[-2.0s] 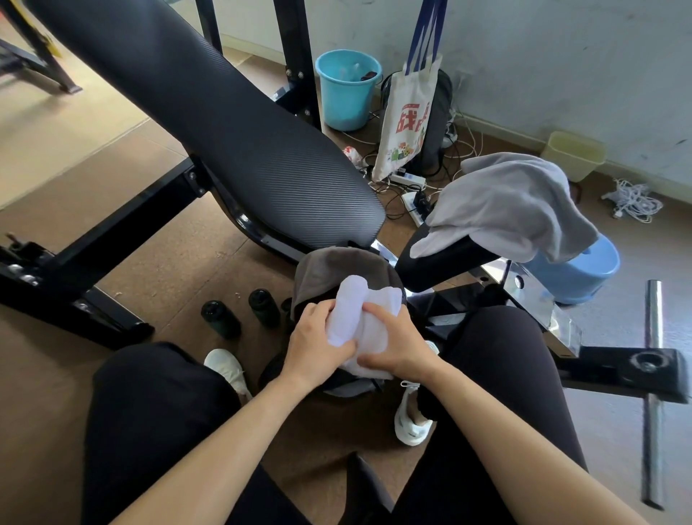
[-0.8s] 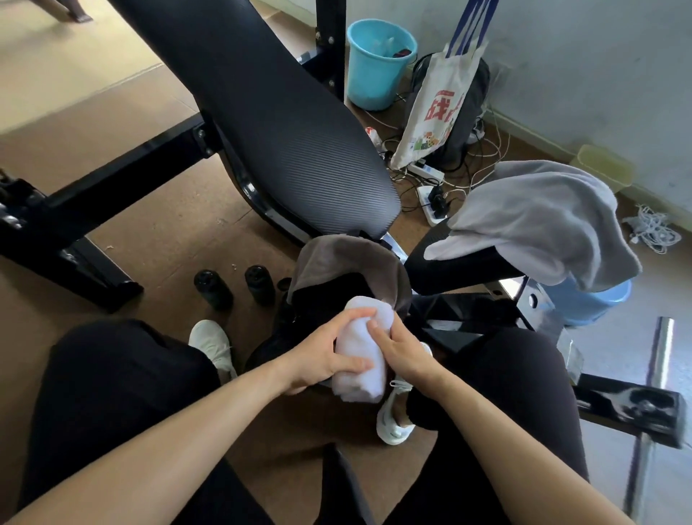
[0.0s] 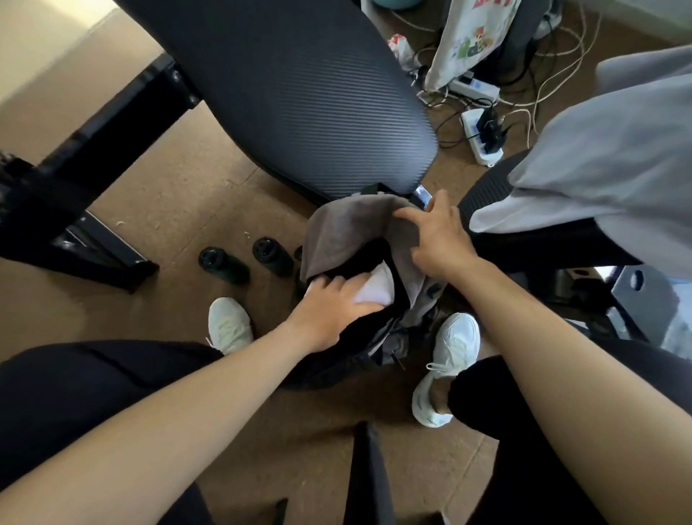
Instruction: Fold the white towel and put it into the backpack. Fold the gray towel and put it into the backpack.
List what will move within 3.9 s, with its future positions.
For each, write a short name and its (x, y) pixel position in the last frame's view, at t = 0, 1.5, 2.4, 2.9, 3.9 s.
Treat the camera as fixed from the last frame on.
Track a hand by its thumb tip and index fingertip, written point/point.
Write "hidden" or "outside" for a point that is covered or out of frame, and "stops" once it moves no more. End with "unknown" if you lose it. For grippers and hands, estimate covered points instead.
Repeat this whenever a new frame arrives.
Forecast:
white towel: (370, 288) (372, 295) hidden hidden (351, 306)
gray towel: (627, 157) (627, 157) (627, 157) (621, 147) (448, 139)
left hand: (340, 321)/(383, 299) (368, 298)/(363, 285) (527, 229)/(541, 202) outside (437, 19)/(440, 34)
right hand: (419, 246)/(397, 210) (410, 251)/(396, 213) (691, 237)/outside outside (681, 185)/(671, 174)

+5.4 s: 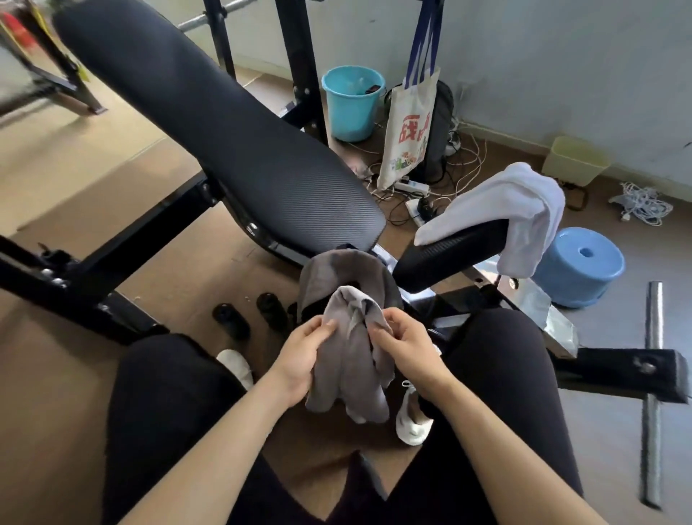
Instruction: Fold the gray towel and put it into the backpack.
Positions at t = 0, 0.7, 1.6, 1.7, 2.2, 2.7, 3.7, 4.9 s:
gray towel: (349, 352) (382, 352) (334, 327) (337, 333) (352, 346) (343, 339) (351, 336) (373, 312)
left hand: (335, 323)/(346, 324) (370, 362)/(360, 349) (244, 296)/(248, 306) (261, 299)/(263, 306) (364, 349)/(360, 335) (342, 330)/(348, 320) (340, 332)/(347, 319) (355, 309)/(354, 301)
right hand: (368, 328)/(367, 328) (379, 304)/(372, 321) (407, 304)/(424, 329) (405, 301)/(403, 329) (379, 309)/(368, 317) (343, 348)/(352, 350) (349, 336)/(354, 325) (356, 250)/(359, 251)

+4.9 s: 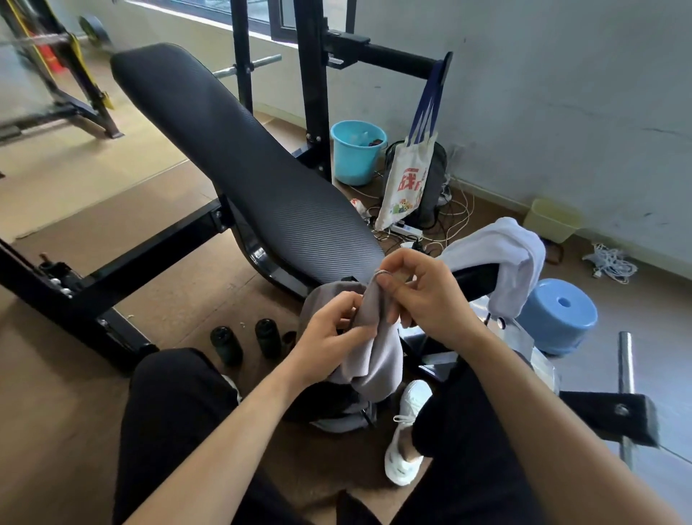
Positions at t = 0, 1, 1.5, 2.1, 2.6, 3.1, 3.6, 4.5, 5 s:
gray towel: (373, 341) (370, 345) (353, 332) (340, 344) (357, 352) (354, 356) (360, 350) (358, 313) (365, 310)
left hand: (375, 327)/(372, 321) (300, 348)/(281, 357) (274, 313)/(272, 307) (274, 316)/(279, 324) (344, 344)/(341, 354) (351, 346)/(353, 344) (347, 353)/(354, 341) (339, 328)/(342, 318) (321, 337)/(328, 337)
right hand: (380, 276)/(383, 277) (440, 317)/(437, 312) (429, 311)/(432, 308) (419, 324)/(424, 338) (371, 336)/(377, 346) (369, 360)/(355, 348) (362, 356)/(357, 324) (375, 300)/(370, 290) (396, 281)/(397, 273)

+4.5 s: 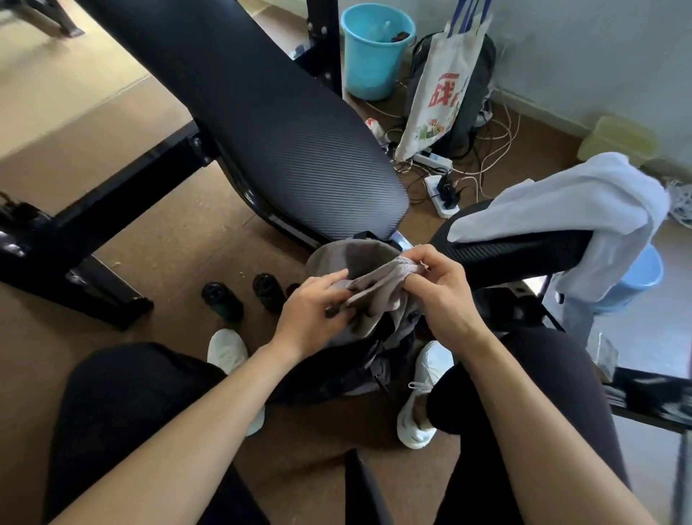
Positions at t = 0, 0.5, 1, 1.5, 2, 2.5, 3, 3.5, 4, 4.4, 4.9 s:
gray towel: (376, 294) (386, 287) (393, 294) (389, 272) (365, 301) (361, 296) (371, 309) (370, 314) (362, 294) (355, 295) (376, 291)
left hand: (350, 310)/(354, 295) (327, 313)/(336, 311) (340, 326)/(347, 312) (307, 296)/(313, 275) (288, 265)/(303, 282) (282, 265)/(275, 288) (359, 282)/(356, 290) (344, 280)/(369, 283) (354, 285)/(353, 282) (349, 299)/(330, 281) (385, 332)/(372, 272)
right hand: (403, 282)/(396, 269) (436, 257)/(439, 247) (440, 260)/(439, 255) (465, 240)/(460, 239) (448, 248)/(448, 265) (444, 253)/(441, 269) (385, 261)/(383, 274) (364, 289)/(371, 275) (387, 268)/(402, 239) (359, 327)/(358, 273) (369, 272)/(367, 267)

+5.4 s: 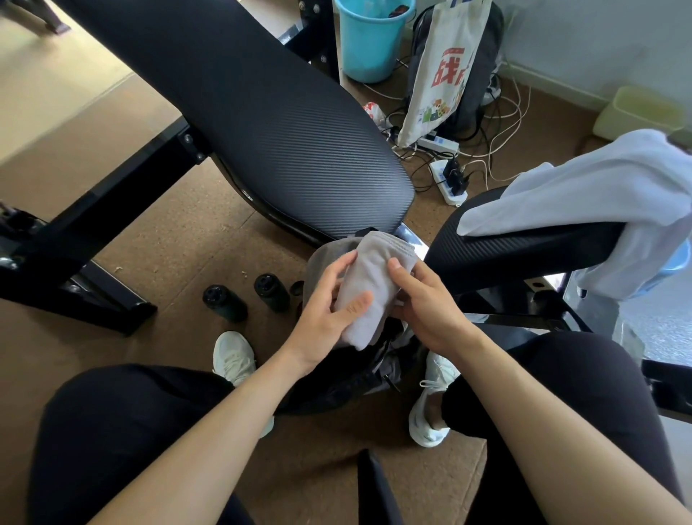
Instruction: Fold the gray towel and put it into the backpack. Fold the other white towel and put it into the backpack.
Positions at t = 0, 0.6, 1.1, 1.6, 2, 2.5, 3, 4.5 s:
gray towel: (371, 287) (334, 300) (353, 328) (366, 312) (363, 309) (360, 316) hidden hidden
white towel: (611, 193) (611, 193) (611, 193) (611, 193) (611, 193) (611, 193) (611, 193) (440, 319)
left hand: (374, 295)/(361, 257) (333, 329)/(340, 283) (345, 342)/(358, 316) (356, 338)/(362, 316) (382, 322)/(372, 299) (370, 330)/(362, 315) (382, 306)/(387, 302) (443, 298)/(424, 258)
right hand: (389, 261)/(378, 253) (388, 298)/(388, 282) (373, 290)/(374, 259) (381, 278)/(382, 256) (380, 276)/(380, 253) (381, 276)/(383, 252) (408, 275)/(401, 266) (472, 330)/(497, 336)

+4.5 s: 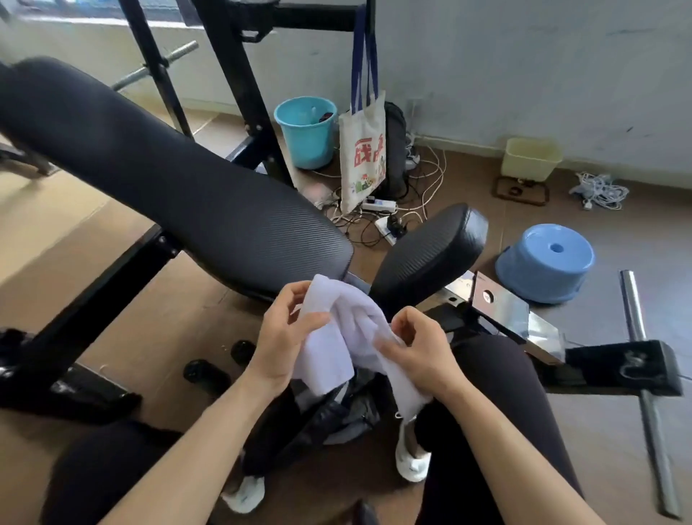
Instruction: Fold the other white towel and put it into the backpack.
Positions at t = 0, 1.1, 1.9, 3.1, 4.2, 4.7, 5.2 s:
white towel: (346, 333) (295, 392) (312, 353) (321, 394) (327, 378) (315, 387) (327, 366)
left hand: (332, 314)/(324, 291) (274, 358)/(275, 351) (220, 343)/(208, 383) (310, 376)/(320, 355) (331, 382)/(316, 367) (307, 360)/(311, 356) (313, 378)/(309, 376)
right hand: (377, 339)/(394, 339) (332, 370)/(334, 369) (393, 307)/(404, 322) (312, 360)/(321, 365) (334, 347)/(331, 352) (313, 373)/(301, 348) (329, 326)/(333, 328)

